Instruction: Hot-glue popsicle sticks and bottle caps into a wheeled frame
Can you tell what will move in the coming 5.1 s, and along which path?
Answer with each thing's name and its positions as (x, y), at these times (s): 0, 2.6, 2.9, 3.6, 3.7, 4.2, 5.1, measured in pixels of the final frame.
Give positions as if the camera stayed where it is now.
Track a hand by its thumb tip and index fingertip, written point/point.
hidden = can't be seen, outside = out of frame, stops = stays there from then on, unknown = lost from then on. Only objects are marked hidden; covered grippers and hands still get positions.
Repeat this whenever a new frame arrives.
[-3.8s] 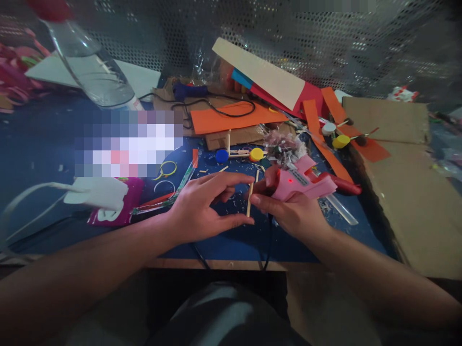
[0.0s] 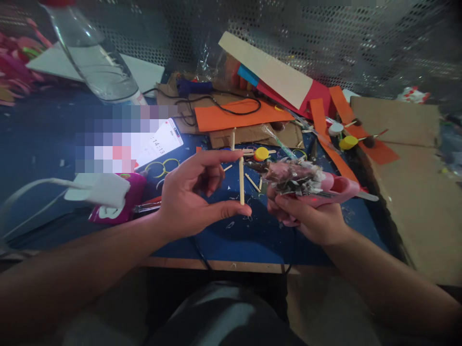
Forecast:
pink hot glue gun: (309, 185) hidden hidden (303, 198) (303, 198) (304, 198) (314, 162)
wooden popsicle stick: (242, 181) (235, 174) (234, 173) (228, 171) (228, 171) (228, 171) (233, 168)
left hand: (255, 216)/(243, 157) (250, 208)/(235, 147) (251, 209)/(233, 146) (249, 207)/(226, 146) (249, 206)/(226, 145) (249, 207)/(224, 145) (248, 196)/(231, 145)

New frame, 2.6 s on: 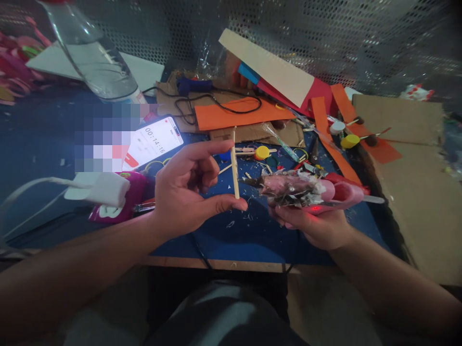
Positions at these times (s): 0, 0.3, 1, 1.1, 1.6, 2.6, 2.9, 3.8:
pink hot glue gun: hidden hidden (304, 197) (304, 197) (305, 197) (316, 161) (273, 163) (289, 159)
wooden popsicle stick: (235, 173) (234, 172) (228, 170) (228, 170) (228, 170) (233, 167) (220, 158) (228, 169)
left hand: (251, 207)/(235, 146) (252, 208)/(233, 144) (250, 206)/(226, 144) (249, 205)/(226, 144) (249, 206)/(224, 144) (248, 195)/(231, 144) (243, 195)/(215, 136) (249, 202)/(224, 143)

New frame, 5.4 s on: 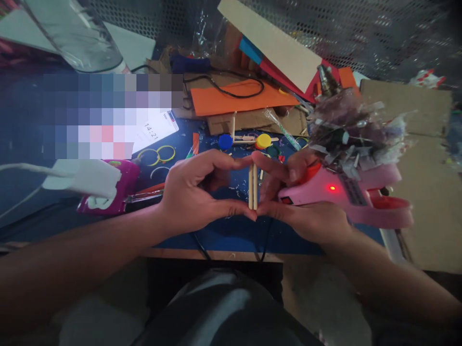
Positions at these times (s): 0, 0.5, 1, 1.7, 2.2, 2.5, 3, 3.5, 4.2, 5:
pink hot glue gun: hidden hidden (363, 181) (336, 163) (332, 160) (327, 161) (326, 162) (324, 162) (326, 155) (328, 157)
wooden popsicle stick: (251, 186) (250, 189) (253, 188) (253, 192) (256, 185) (255, 187) (254, 188) (254, 188) (257, 196) (255, 199)
wooden popsicle stick: hidden hidden (257, 188) (258, 193) (260, 187) (260, 188) (260, 188) (260, 189) (263, 196) (262, 199)
left hand: (265, 225)/(246, 173) (265, 224)/(245, 177) (266, 226)/(256, 171) (261, 219)/(262, 174) (260, 217)/(271, 169) (261, 212)/(270, 171) (265, 222)/(266, 170) (265, 219)/(264, 169) (265, 226)/(277, 178) (264, 221)/(277, 182)

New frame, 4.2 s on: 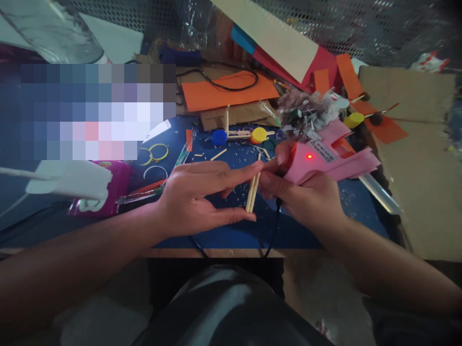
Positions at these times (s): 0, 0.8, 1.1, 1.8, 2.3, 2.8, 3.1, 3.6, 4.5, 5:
pink hot glue gun: (320, 147) (323, 149) (318, 155) (311, 154) (318, 150) (318, 152) (315, 154) (317, 154) (317, 153) (312, 160)
wooden popsicle stick: (250, 192) (249, 196) (247, 191) (245, 188) (249, 193) (250, 197) (247, 203) (251, 199) (244, 194) (245, 191)
wooden popsicle stick: (254, 193) (252, 197) (251, 192) (250, 188) (254, 193) (255, 198) (251, 204) (254, 200) (249, 194) (249, 192)
left hand: (260, 223)/(270, 174) (258, 219)/(269, 177) (260, 220)/(264, 171) (261, 220)/(258, 168) (261, 225)/(265, 171) (259, 228)/(268, 174) (261, 239)/(258, 185) (259, 233)/(272, 178) (259, 223)/(263, 172) (260, 229)/(259, 171)
right hand: (249, 182)/(279, 166) (246, 186)/(278, 168) (242, 204)/(274, 177) (240, 204)/(271, 176) (256, 178)/(277, 172) (253, 184)/(275, 174) (248, 196)/(275, 175) (253, 186)/(274, 177) (253, 181)/(278, 171) (242, 216)/(264, 189)

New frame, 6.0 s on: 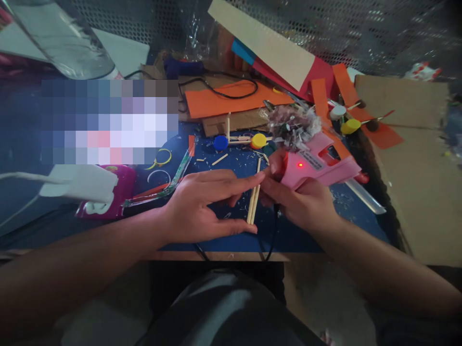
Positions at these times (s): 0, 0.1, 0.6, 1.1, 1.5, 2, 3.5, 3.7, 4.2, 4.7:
pink hot glue gun: (309, 157) (309, 158) (321, 153) (323, 157) (326, 157) (285, 147) (297, 160) (293, 159) (290, 164) (297, 161)
wooden popsicle stick: (252, 204) (252, 204) (251, 199) (250, 195) (248, 194) (234, 176) (246, 189) stops
wooden popsicle stick: (256, 205) (255, 205) (254, 200) (253, 196) (251, 195) (239, 175) (249, 189) (249, 190) (246, 190) (248, 186)
left hand: (260, 234)/(269, 180) (259, 235)/(271, 181) (252, 218)/(267, 175) (255, 220)/(258, 177) (249, 212)/(253, 176) (249, 202)/(237, 154) (249, 208)/(248, 171) (249, 209)/(249, 171) (247, 209)/(251, 168) (250, 205)/(249, 166)
right hand: (255, 184)/(272, 179) (252, 188)/(273, 180) (256, 180)/(280, 170) (256, 180)/(281, 170) (261, 169)/(285, 167) (254, 178)/(268, 148) (241, 195)/(265, 180) (242, 197)/(265, 183) (238, 194)/(252, 187) (240, 190)/(256, 185)

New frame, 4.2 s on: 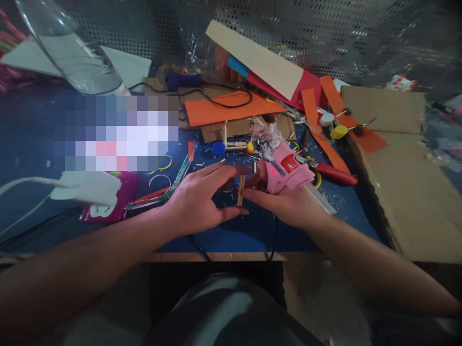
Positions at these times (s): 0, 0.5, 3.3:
wooden popsicle stick: (240, 190) (241, 188) (227, 176)
wooden popsicle stick: (243, 191) (244, 188) (231, 176)
left hand: (244, 210)/(247, 171) (247, 206)/(245, 169) (246, 218)/(239, 146)

